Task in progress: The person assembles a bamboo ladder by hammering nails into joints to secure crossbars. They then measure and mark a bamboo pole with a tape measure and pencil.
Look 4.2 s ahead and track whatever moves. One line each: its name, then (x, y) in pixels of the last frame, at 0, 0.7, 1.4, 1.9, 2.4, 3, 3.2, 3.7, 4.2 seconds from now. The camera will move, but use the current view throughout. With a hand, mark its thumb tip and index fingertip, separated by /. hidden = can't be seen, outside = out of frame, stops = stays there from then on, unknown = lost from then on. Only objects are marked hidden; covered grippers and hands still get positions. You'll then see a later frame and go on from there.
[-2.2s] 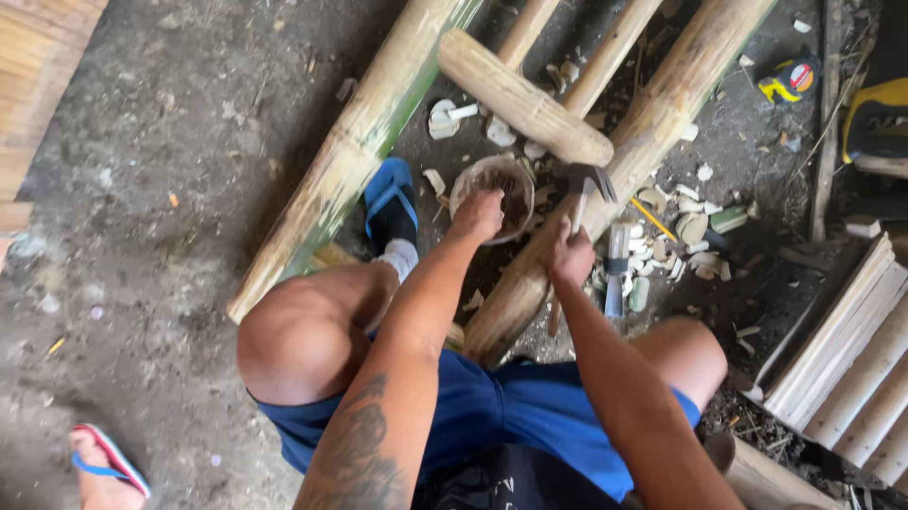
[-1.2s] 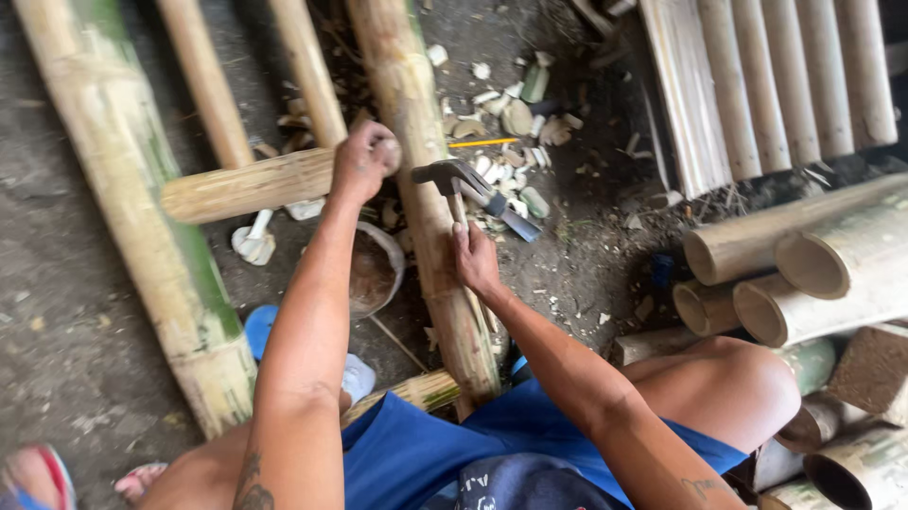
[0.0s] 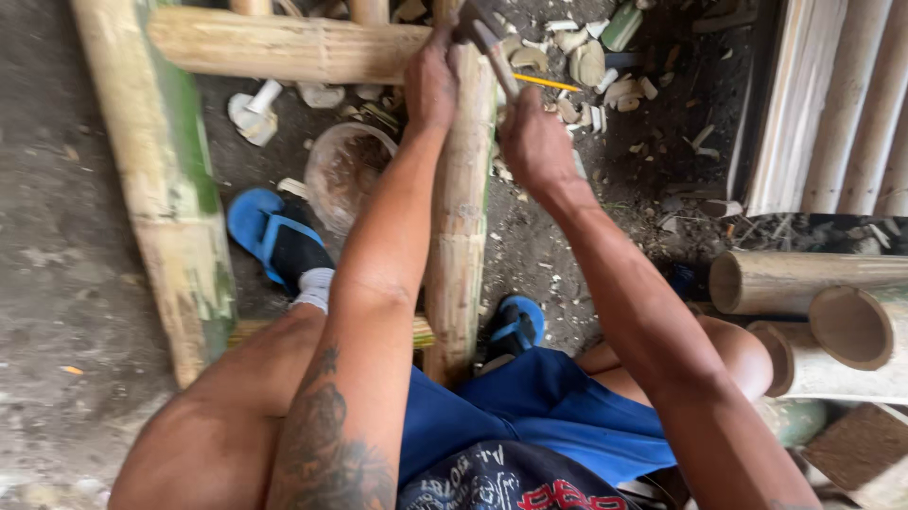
claw hammer: (502, 71) (491, 71) (503, 63) (435, 72) (197, 38) (109, 2) (109, 14) (130, 31) (238, 20)
left hand: (453, 49)/(457, 26) (365, 209)/(366, 189) (379, 186)/(381, 185) (346, 205)/(357, 200) (110, 14)/(102, 10) (126, 13)/(124, 8) (118, 16)/outside (117, 46)/outside (105, 42)/outside
right hand: (518, 113)/(523, 121) (499, 107)/(509, 111) (510, 108)/(518, 114) (436, 103)/(449, 113) (209, 72)/(245, 85) (132, 41)/(143, 35) (156, 59)/(181, 62) (132, 51)/(134, 33) (261, 56)/(281, 66)

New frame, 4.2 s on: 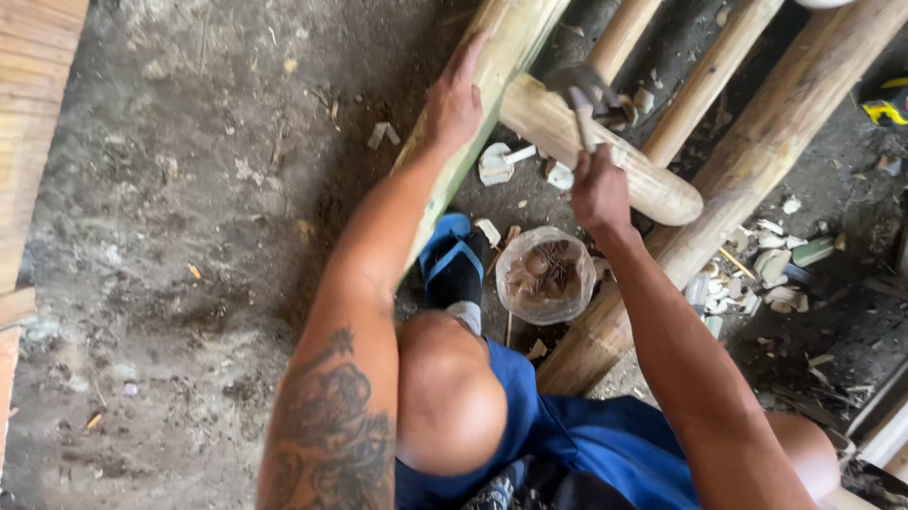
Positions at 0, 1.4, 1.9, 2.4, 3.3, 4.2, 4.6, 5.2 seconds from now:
claw hammer: (583, 122) (899, 96) outside outside outside outside (895, 1) outside
left hand: (470, 79)/(484, 21) (721, 149)/(718, 156) outside outside outside outside (828, 4)/outside outside
right hand: (582, 155)/(587, 167) (845, 117)/(834, 132) outside outside outside outside outside/(846, 5) outside

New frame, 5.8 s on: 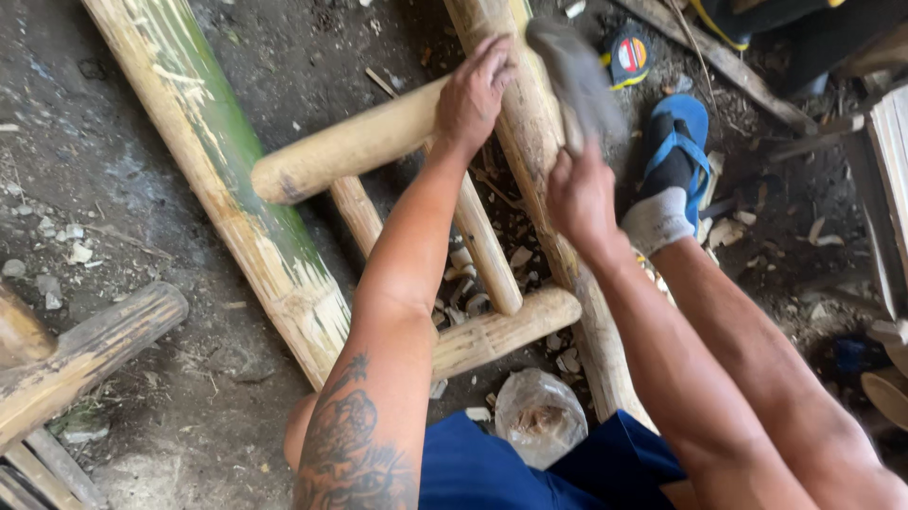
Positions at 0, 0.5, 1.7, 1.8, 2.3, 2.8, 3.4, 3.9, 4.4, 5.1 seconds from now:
claw hammer: (577, 113) (548, 106) (598, 270) (604, 291) (682, 288) hidden hidden hidden hidden hidden
clear plastic tub of nails: (541, 418) (541, 418) (541, 418) (541, 418) (548, 422) (733, 202) (732, 163) stops
left hand: (511, 70)/(506, 38) (489, 203)/(473, 160) (536, 331)/(535, 295) (541, 358)/(540, 317) (534, 386)/(546, 376) (674, 230)/(655, 202) (657, 407)/(640, 388) outside outside outside
right hand: (561, 141)/(572, 139) (546, 147)/(561, 149) (576, 294)/(581, 284) (576, 317)/(585, 301) (661, 314)/(690, 286) (827, 261)/(813, 256) (796, 399)/(781, 394) outside unknown

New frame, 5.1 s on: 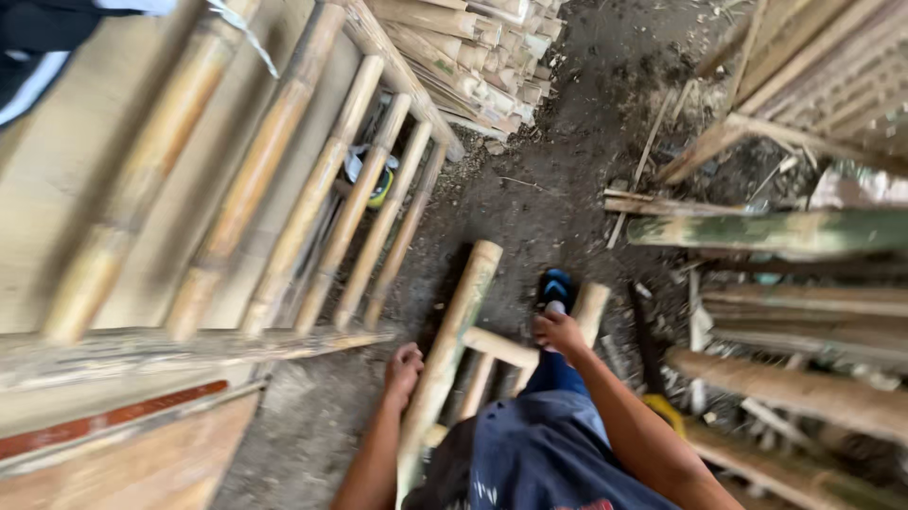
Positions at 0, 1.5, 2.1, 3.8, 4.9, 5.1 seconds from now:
bamboo ladder frame: (480, 397) (480, 397) (491, 393) outside outside outside
left hand: (420, 345)/(418, 337) (572, 251)/(570, 253) (607, 250)/(608, 253) outside outside outside
right hand: (537, 318)/(532, 318) (512, 228)/(513, 229) (478, 225)/(488, 227) outside outside outside

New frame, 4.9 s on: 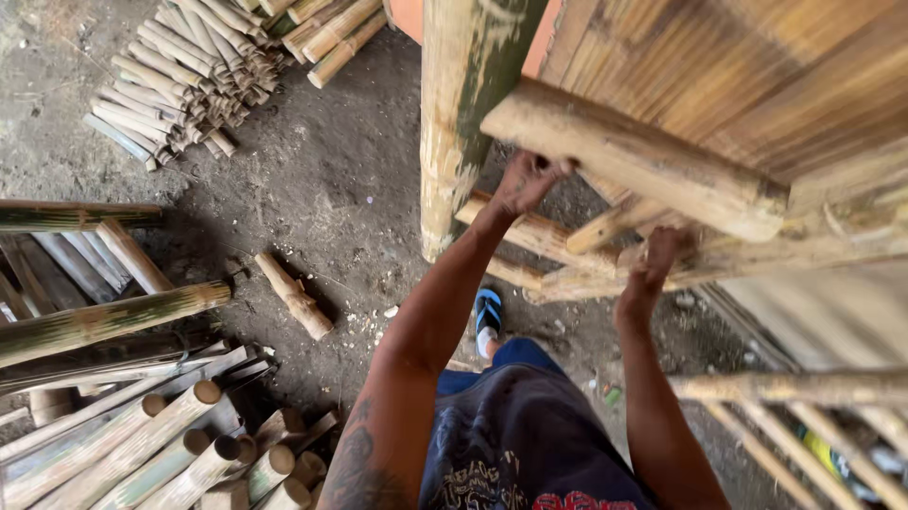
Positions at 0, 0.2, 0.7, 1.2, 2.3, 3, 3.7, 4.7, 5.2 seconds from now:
bamboo ladder frame: (596, 227) (580, 206) (413, 115) (102, 85) outside outside outside stops
left hand: (574, 169)/(567, 140) (565, 166)/(562, 140) (329, 54)/(322, 42) outside outside outside (166, 231)/(180, 237) (287, 336)/(298, 336) (239, 429)/(252, 427)
right hand: (644, 255)/(668, 232) (647, 191)/(663, 175) (452, 50)/(462, 22) outside outside outside (55, 211)/(72, 211) (193, 338)/(203, 331) (172, 403)/(184, 395)

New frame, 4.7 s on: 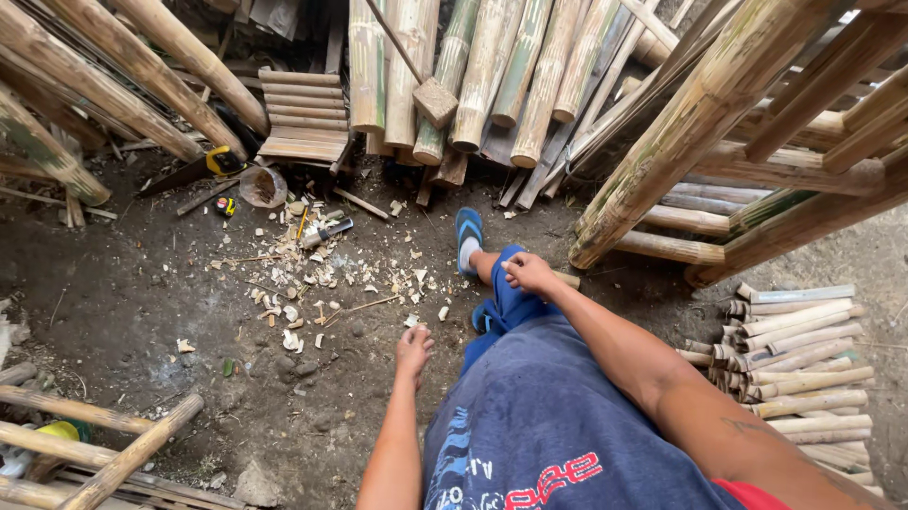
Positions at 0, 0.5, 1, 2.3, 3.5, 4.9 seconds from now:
thick scraped bamboo pole: (485, 74) (485, 74) (485, 74) (488, 83) (474, 121) (304, 345)
left hand: (423, 323)/(423, 320) (409, 227)/(409, 226) (403, 177)/(402, 178) (444, 164)/(447, 167) (440, 198)/(427, 187) outside
right hand: (503, 263)/(505, 268) (482, 201)/(484, 208) (474, 128)/(475, 136) (456, 140)/(487, 138) (479, 136)/(473, 154) (256, 388)/(243, 387)

